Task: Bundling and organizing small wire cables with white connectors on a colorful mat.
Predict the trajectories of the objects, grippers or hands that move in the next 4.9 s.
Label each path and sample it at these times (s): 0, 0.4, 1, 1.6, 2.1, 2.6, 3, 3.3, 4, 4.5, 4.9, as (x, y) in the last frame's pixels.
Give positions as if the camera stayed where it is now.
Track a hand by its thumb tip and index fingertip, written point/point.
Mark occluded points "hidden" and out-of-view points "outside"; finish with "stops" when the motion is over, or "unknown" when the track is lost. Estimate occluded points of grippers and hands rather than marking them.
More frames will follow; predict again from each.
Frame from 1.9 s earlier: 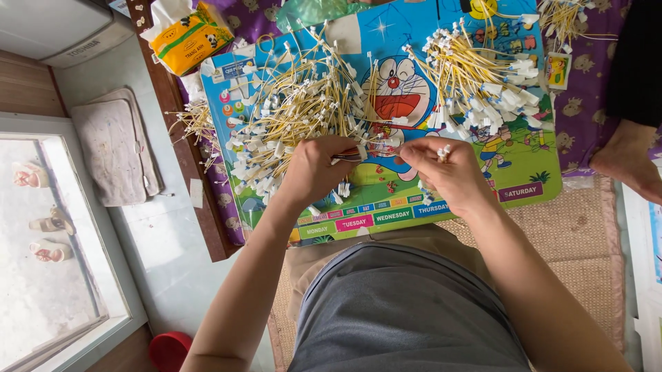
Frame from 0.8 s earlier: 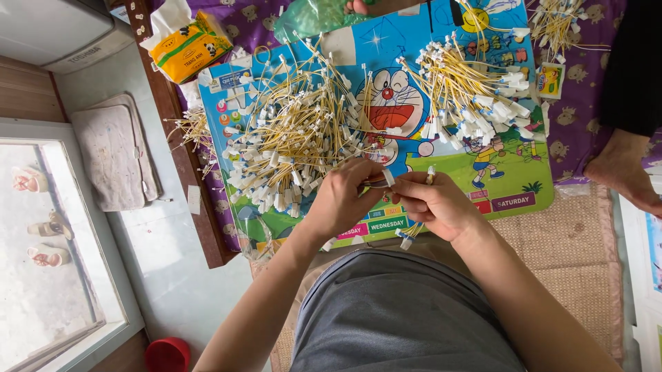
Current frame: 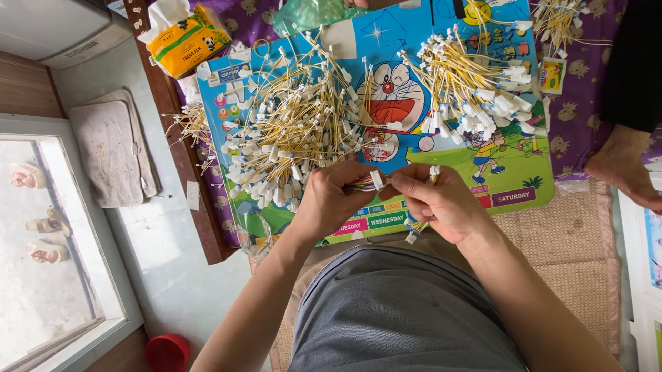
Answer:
bunch of yellow cables with white connectors: (424, 205) (423, 204) (422, 204) (457, 199) (454, 187) (477, 192) (486, 191) (471, 200) (421, 206) stops
yellow cable with white connectors: hidden hidden hidden hidden (370, 168) (413, 173) (420, 181) (411, 194) (377, 176) (371, 180) (371, 189)
left hand: (373, 187)/(379, 178) (371, 188)/(384, 180) (385, 193)/(389, 178) (322, 146)/(330, 144) (364, 172)/(368, 166) (368, 189)/(371, 184) (372, 182)/(373, 183) (366, 177)/(367, 177) (379, 183)/(381, 176) (369, 183)/(375, 175) (377, 188)/(380, 180)
right hand: (394, 182)/(386, 181) (389, 183)/(386, 190) (388, 189)/(380, 192) (444, 148)/(433, 152) (421, 167)/(416, 165) (446, 163)/(440, 162) (459, 160)/(453, 162) (442, 174)/(434, 175) (393, 177)/(384, 178) (390, 179)/(382, 179) (386, 183)/(379, 187)

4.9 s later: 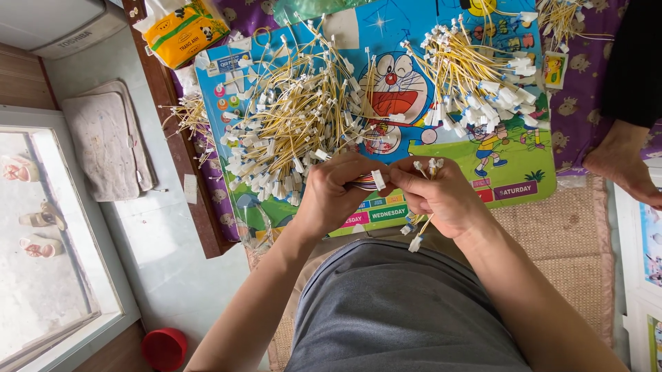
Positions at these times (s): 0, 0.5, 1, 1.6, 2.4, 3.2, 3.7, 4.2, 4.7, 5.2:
bunch of yellow cables with white connectors: (426, 203) (428, 198) (452, 183) (463, 176) (448, 195) (426, 195) (428, 193) (434, 189) (427, 197) (427, 197)
yellow cable with white connectors: (374, 181) (383, 182) (407, 202) hidden hidden hidden hidden hidden hidden hidden
yellow cable with white connectors: hidden hidden hidden (347, 163) (390, 194) (385, 161) (385, 171) (376, 166) (381, 180) (384, 183)
left hand: (381, 180)/(384, 172) (385, 184)/(392, 168) (298, 152)/(290, 159) (342, 169)/(348, 161) (375, 159)/(374, 166) (389, 169)/(387, 165) (386, 173)/(392, 165) (379, 177)/(382, 166) (386, 177)/(390, 170) (395, 185)/(404, 169)
right hand: (390, 174)/(383, 179) (392, 177)/(383, 180) (428, 149)/(425, 156) (460, 132)/(436, 153) (416, 177)/(411, 177) (401, 171)/(392, 172) (400, 173)/(394, 172) (400, 173)/(393, 170) (398, 175)/(393, 178) (393, 181)/(390, 187)

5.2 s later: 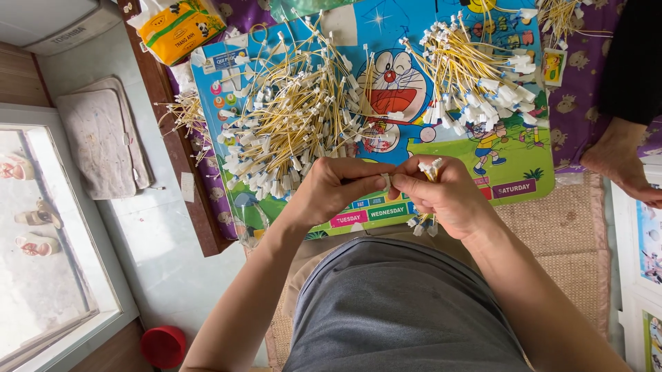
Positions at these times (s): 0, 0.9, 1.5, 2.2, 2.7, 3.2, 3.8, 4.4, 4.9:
bunch of yellow cables with white connectors: (427, 196) (439, 187) (445, 200) (421, 195) (430, 193) (430, 199) (432, 196) (453, 183) (437, 183)
yellow cable with white connectors: hidden (381, 152) (392, 188) (378, 154) (381, 159) (383, 175) (384, 182) (387, 181) hidden
left hand: (395, 184)/(404, 168) (378, 150)/(389, 142) (364, 170)/(367, 167) (376, 162)/(379, 166) (389, 167)/(386, 165) (379, 176)/(389, 164) (388, 184)/(400, 169) (293, 114)/(293, 111) (384, 152)/(395, 152)
right hand: (393, 179)/(389, 185) (427, 144)/(415, 133) (412, 184)/(405, 180) (388, 172)/(385, 176) (400, 173)/(392, 172) (398, 175)/(393, 174) (397, 180)/(390, 183) (432, 161)/(441, 170) (410, 155)/(405, 147)

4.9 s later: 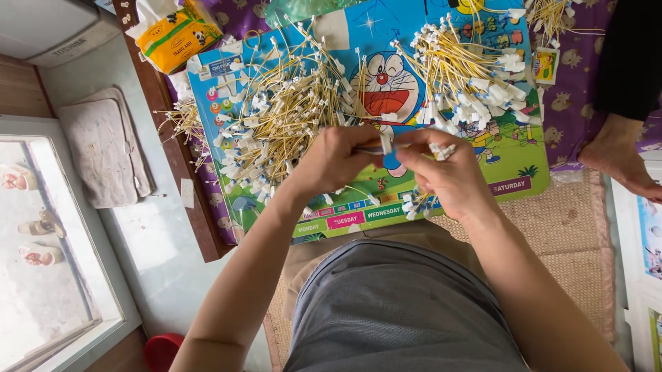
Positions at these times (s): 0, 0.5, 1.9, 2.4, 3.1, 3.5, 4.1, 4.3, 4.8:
bunch of yellow cables with white connectors: (430, 182) (436, 191) (426, 195) (430, 189) (436, 183) (432, 189) (436, 200) (422, 200) (418, 194)
yellow cable with white connectors: (383, 144) (397, 185) (379, 179) (388, 178) hidden hidden hidden hidden hidden
yellow cable with white connectors: hidden hidden hidden hidden (347, 131) (380, 160) (384, 187) (389, 160) (374, 151)
left hand: (377, 152)/(388, 151) (358, 163)/(363, 166) (391, 177)/(392, 169) (388, 177)/(396, 165) (346, 129)/(354, 123) (387, 173)/(386, 178) (368, 171)/(376, 170) (380, 163)/(386, 160) (385, 157)/(389, 157)
right hand: (403, 155)/(398, 147) (407, 177)/(410, 174) (399, 168)/(390, 173) (398, 171)/(391, 175) (415, 146)/(412, 138) (402, 167)/(398, 161) (406, 175)/(402, 176) (395, 169)/(392, 172) (397, 158)/(389, 156)

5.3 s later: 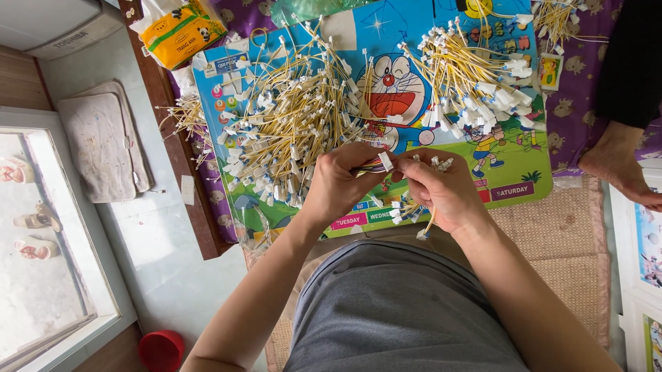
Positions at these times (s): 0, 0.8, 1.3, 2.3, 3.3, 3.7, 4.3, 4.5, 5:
bunch of yellow cables with white connectors: (426, 194) (429, 196) (430, 196) (431, 198) (444, 182) (436, 183) (454, 192) (441, 191) (430, 189)
yellow cable with white connectors: (382, 162) (385, 167) (386, 178) (389, 183) hidden hidden hidden hidden hidden
yellow cable with white connectors: hidden hidden hidden hidden (307, 138) (342, 170) (408, 189) (395, 192) (400, 155)
left hand: (389, 169)/(391, 159) (385, 170)/(393, 158) (386, 173)/(396, 163) (395, 186)/(403, 170) (315, 149)/(310, 162) (350, 184)/(346, 187) (378, 171)/(383, 173) (388, 160)/(387, 157) (400, 163)/(401, 160)
right hand: (400, 165)/(394, 163) (406, 165)/(402, 162) (400, 169)/(394, 174) (395, 175)/(386, 180) (447, 137)/(435, 140) (421, 147)/(411, 139) (439, 175)/(438, 168) (418, 169)/(413, 167) (413, 162)/(408, 161)

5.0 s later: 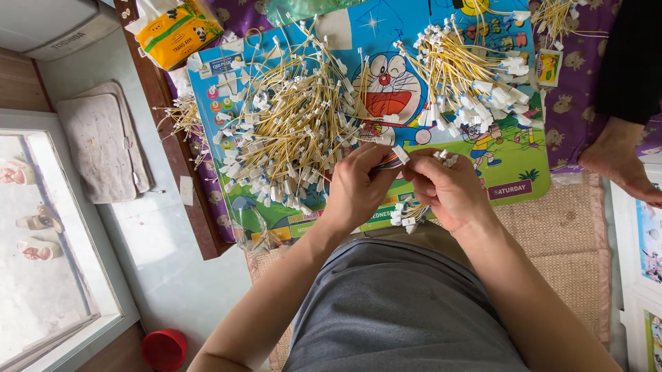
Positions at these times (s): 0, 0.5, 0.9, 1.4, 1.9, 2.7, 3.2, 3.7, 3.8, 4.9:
bunch of yellow cables with white connectors: (426, 190) (426, 199) (423, 201) (426, 198) (436, 194) (428, 172) (450, 197) (421, 193) (422, 192) (423, 203)
yellow cable with white connectors: (395, 156) (383, 173) (384, 181) (385, 180) (397, 181) hidden hidden hidden hidden hidden
yellow cable with white connectors: hidden hidden hidden hidden hidden (354, 136) (402, 202) (382, 151) (381, 150) (382, 190)
left hand: (395, 164)/(396, 161) (387, 179)/(390, 166) (386, 181)/(390, 172) (388, 181)/(400, 167) (299, 138)/(291, 132) (354, 148)/(357, 142) (365, 180)/(371, 183) (386, 162)/(390, 169) (383, 160)/(389, 170) (386, 191)/(392, 178)
right hand: (409, 162)/(403, 162) (402, 176)/(396, 167) (401, 173)/(394, 177) (400, 171)/(391, 177) (415, 163)/(415, 174) (408, 142)/(401, 132) (429, 189)/(420, 183) (397, 173)/(392, 169) (395, 168)/(389, 164) (400, 182)/(393, 185)

